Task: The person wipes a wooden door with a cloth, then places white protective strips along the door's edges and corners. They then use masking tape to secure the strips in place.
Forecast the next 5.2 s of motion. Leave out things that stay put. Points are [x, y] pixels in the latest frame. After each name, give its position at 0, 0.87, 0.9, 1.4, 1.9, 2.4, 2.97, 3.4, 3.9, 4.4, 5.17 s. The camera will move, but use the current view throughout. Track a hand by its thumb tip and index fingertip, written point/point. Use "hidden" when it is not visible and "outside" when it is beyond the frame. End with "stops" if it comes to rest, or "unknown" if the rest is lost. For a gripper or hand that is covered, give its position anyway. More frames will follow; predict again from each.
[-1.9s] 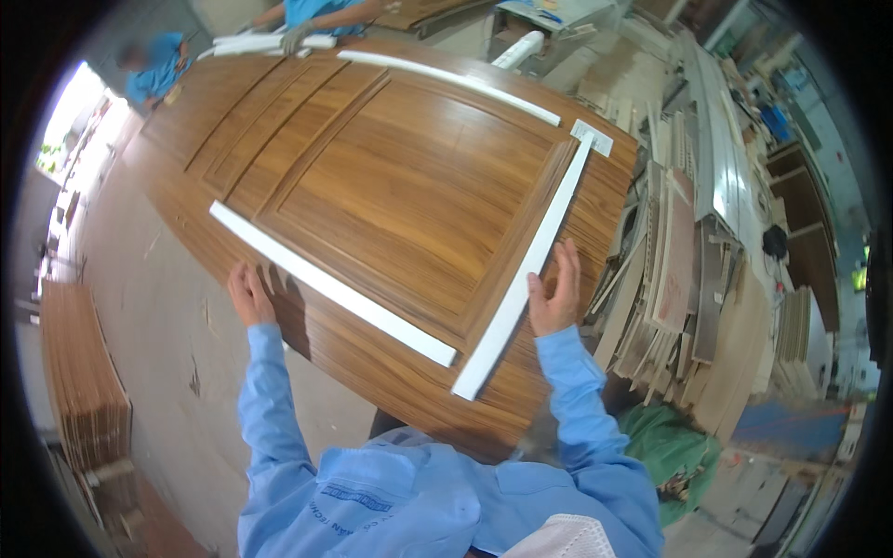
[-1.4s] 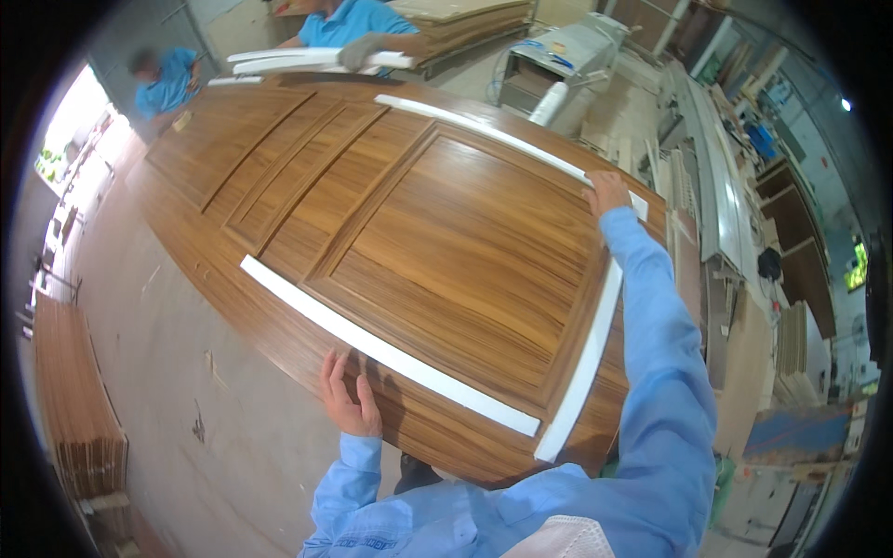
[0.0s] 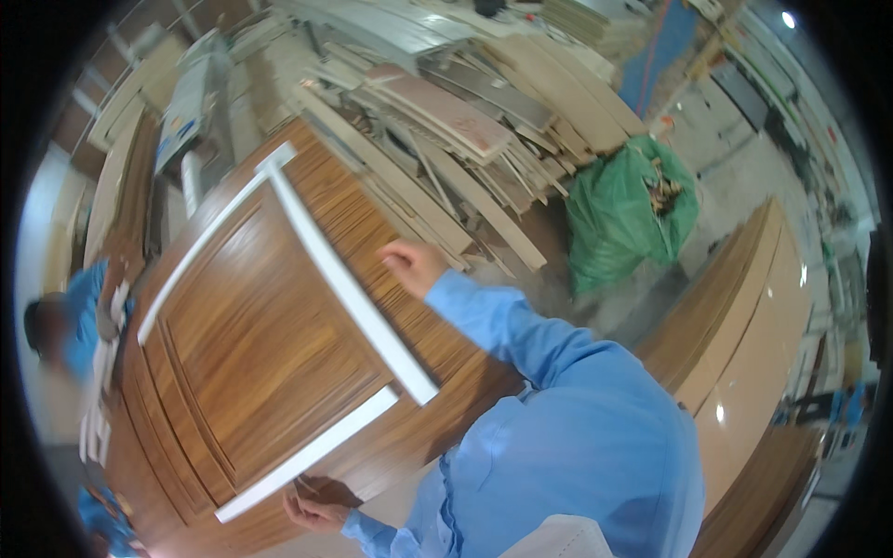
roll of masking tape: hidden hidden hidden [123, 505] [123, 505] [123, 505] [123, 505] [124, 491] [160, 554] outside outside
left hand: [295, 502]/[282, 498] [305, 497]/[295, 500] [306, 496]/[295, 499] [306, 491]/[295, 492] outside outside [136, 524]/[135, 525] [129, 490]/[125, 490] [171, 550]/[165, 552] outside outside
right hand: [388, 261]/[382, 252] [530, 276]/[531, 279] [533, 283]/[533, 284] [431, 154]/[423, 145] [269, 533]/[266, 533] [268, 549]/[267, 549] [229, 545]/[229, 543] [245, 539]/[252, 533] outside/[164, 555] outside outside

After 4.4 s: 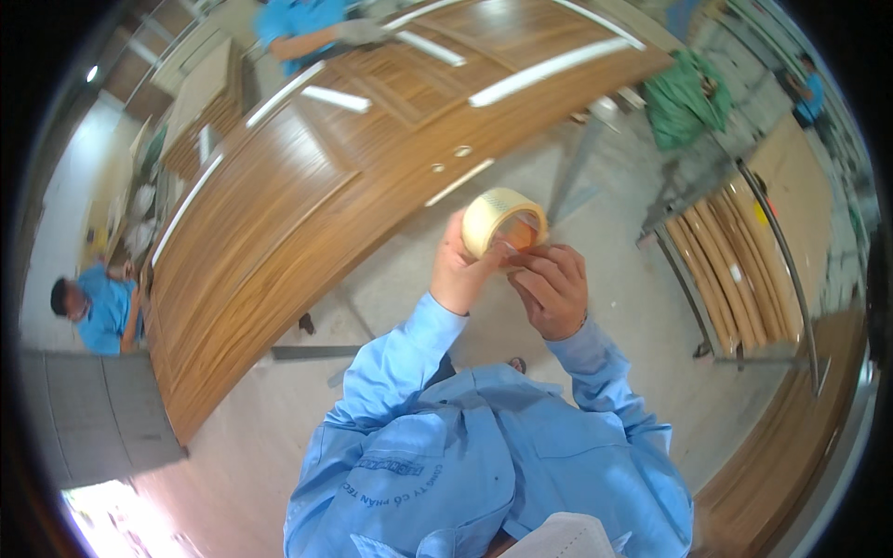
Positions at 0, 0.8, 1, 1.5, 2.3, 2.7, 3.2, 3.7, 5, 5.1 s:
roll of masking tape: [504, 227] [625, 163] [642, 143] [680, 127] [694, 139] [692, 178] [692, 192] [692, 186] [692, 165] [691, 165]
left hand: [498, 246]/[485, 210] [590, 153]/[616, 160] [614, 135]/[632, 146] [669, 149]/[664, 122] [679, 134]/[674, 128] [671, 170]/[669, 166] [673, 183]/[672, 179] [670, 173]/[668, 170] [673, 152]/[674, 149] [672, 153]/[673, 150]
right hand: [519, 278]/[521, 271] [644, 194]/[653, 170] [656, 175]/[672, 153] [698, 144]/[703, 133] [698, 132]/[692, 122] [689, 166]/[685, 156] [688, 181]/[684, 171] [688, 176]/[685, 166] [688, 158]/[686, 152] [686, 158]/[685, 152]

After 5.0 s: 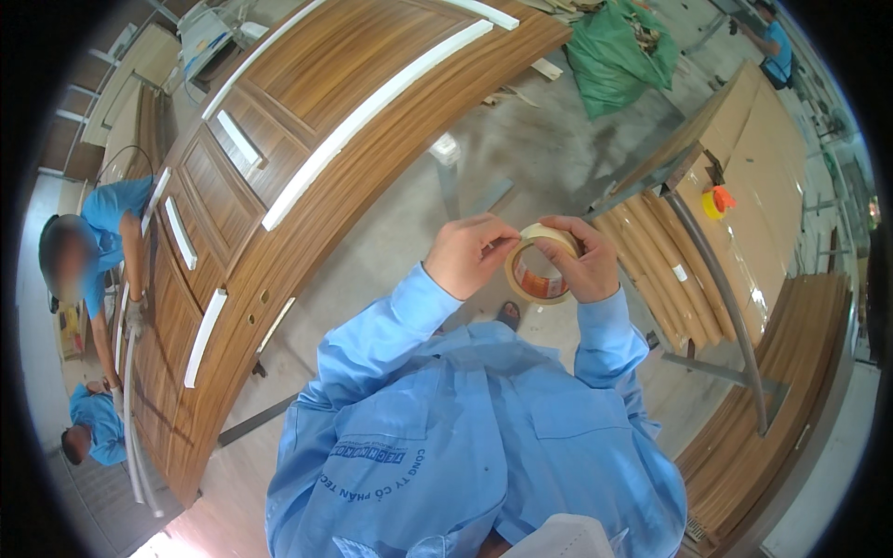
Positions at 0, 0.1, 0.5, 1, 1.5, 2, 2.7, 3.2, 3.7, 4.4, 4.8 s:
roll of masking tape: [541, 264] [539, 264] [536, 267] [534, 275] [534, 275] [538, 265] [505, 248] [503, 257] [500, 273] [499, 294] [497, 280]
left hand: [511, 244]/[514, 237] [508, 245]/[511, 239] [501, 252]/[502, 244] [503, 263]/[501, 259] [505, 264]/[503, 261] [510, 258]/[508, 238] [509, 272]/[511, 225] [504, 280]/[511, 236] [500, 291]/[514, 251] [497, 306]/[515, 266] [499, 300]/[513, 258]
right hand: [540, 245]/[546, 225] [537, 245]/[544, 225] [529, 250]/[538, 227] [532, 263]/[532, 238] [536, 265]/[534, 239] [547, 261]/[547, 233] [533, 263]/[539, 254] [530, 273]/[534, 264] [529, 287]/[534, 274] [538, 274]/[540, 272] [524, 293]/[527, 284]

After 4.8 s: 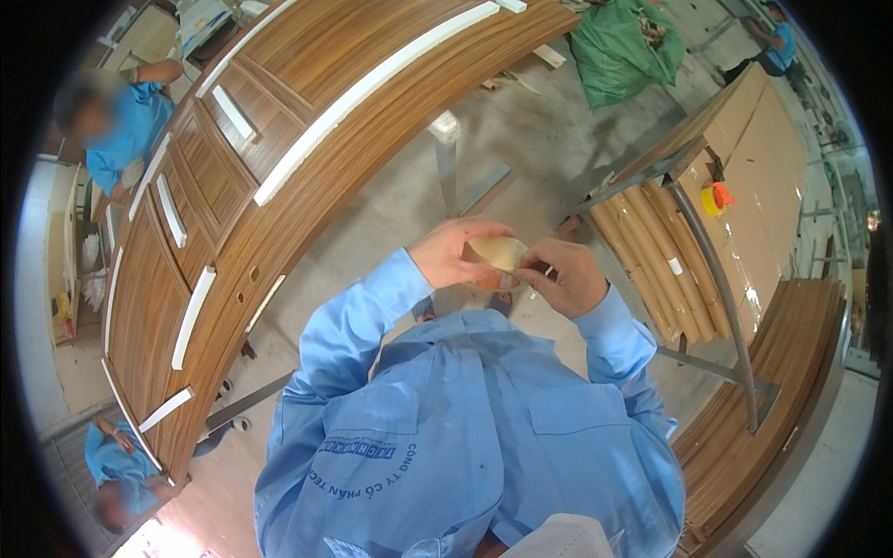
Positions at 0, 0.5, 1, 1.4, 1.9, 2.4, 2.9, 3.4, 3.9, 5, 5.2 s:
roll of masking tape: [495, 261] [493, 249] [492, 261] [461, 275] [476, 217] [473, 199] [456, 193] [441, 187] [438, 183] [431, 176] [430, 173]
left hand: [497, 281]/[512, 239] [495, 266]/[506, 225] [489, 273]/[510, 230] [439, 283]/[464, 237] [452, 236]/[459, 179] [437, 198]/[457, 190] [469, 217]/[462, 176] [469, 222]/[454, 177] [463, 222]/[463, 179] [464, 209]/[454, 168] [463, 205]/[452, 167]
right hand: [522, 275]/[525, 266] [530, 252]/[536, 245] [531, 253]/[533, 252] [611, 207]/[608, 205] [544, 197]/[540, 176] [491, 224]/[485, 216] [525, 206]/[514, 201] [492, 204]/[496, 197] [488, 208]/[492, 205] [523, 160]/[530, 154] [505, 181]/[509, 173]

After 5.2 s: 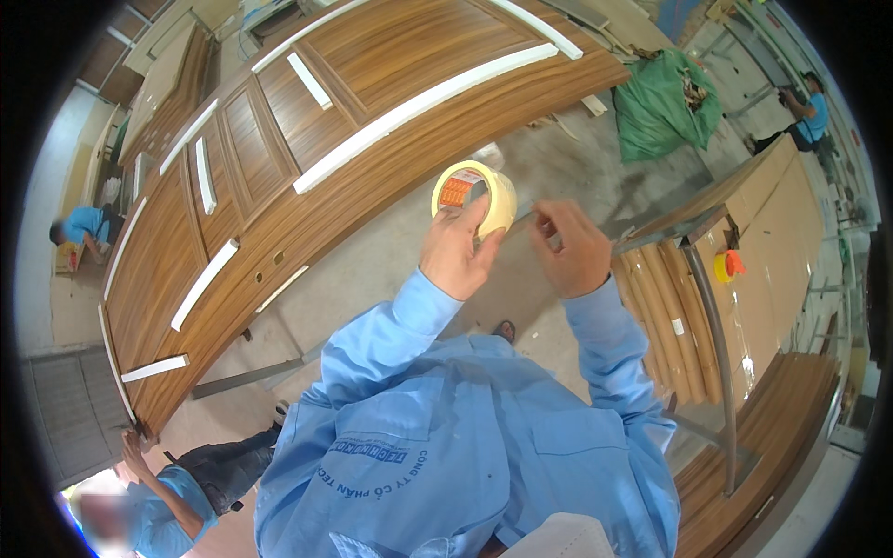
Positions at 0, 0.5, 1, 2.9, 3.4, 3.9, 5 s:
roll of masking tape: [473, 199] [481, 201] [511, 234] [557, 292] [572, 245] [502, 138] hidden
piece of masking tape: hidden hidden [554, 205] [507, 130] [450, 96] [454, 99] [458, 101]
left hand: [498, 235]/[494, 198] [503, 240]/[504, 200] [508, 266]/[519, 234] [488, 135]/[487, 133] [436, 95]/[435, 93] [448, 99]/[444, 97] [454, 94]/[444, 92]
right hand: [541, 220]/[546, 214] [533, 224]/[536, 220] [582, 190]/[579, 192] [558, 283]/[549, 276] [567, 232]/[567, 229] [475, 114]/[475, 81] [485, 135]/[473, 109]

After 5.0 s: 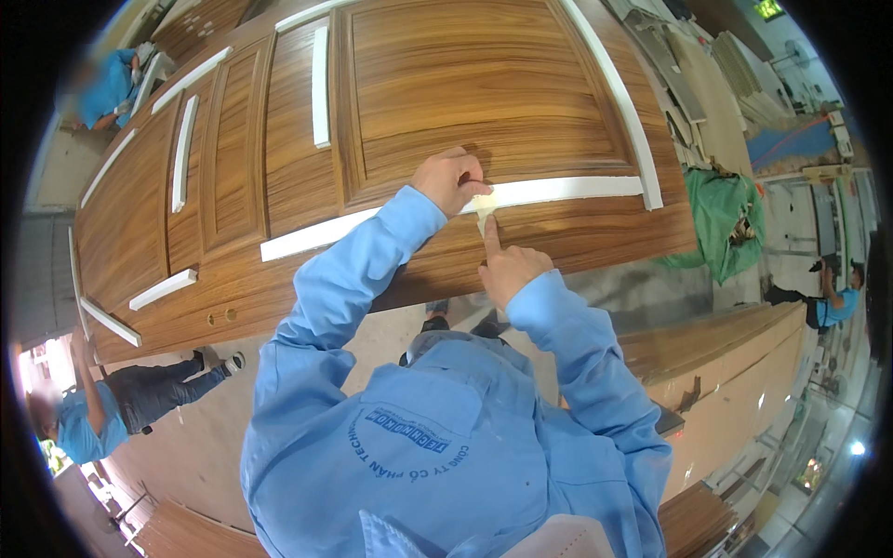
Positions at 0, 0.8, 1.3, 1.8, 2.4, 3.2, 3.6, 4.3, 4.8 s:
roll of masking tape: hidden hidden hidden [599, 267] [630, 246] [652, 239] [652, 243] [636, 235] [632, 233]
left hand: [487, 188]/[477, 177] [470, 187]/[470, 172] [464, 180]/[462, 172] [572, 283]/[574, 279] [615, 254]/[631, 228] [638, 262]/[655, 217] [648, 282]/[665, 250] [626, 284]/[643, 253] [621, 280]/[642, 251]
right hand: [492, 272]/[499, 221] [490, 272]/[497, 222] [494, 279]/[496, 222] [640, 242]/[622, 229] [657, 321]/[668, 301] [643, 322]/[659, 303] [675, 303]/[691, 287] [670, 287]/[685, 283] [672, 282]/[681, 272]

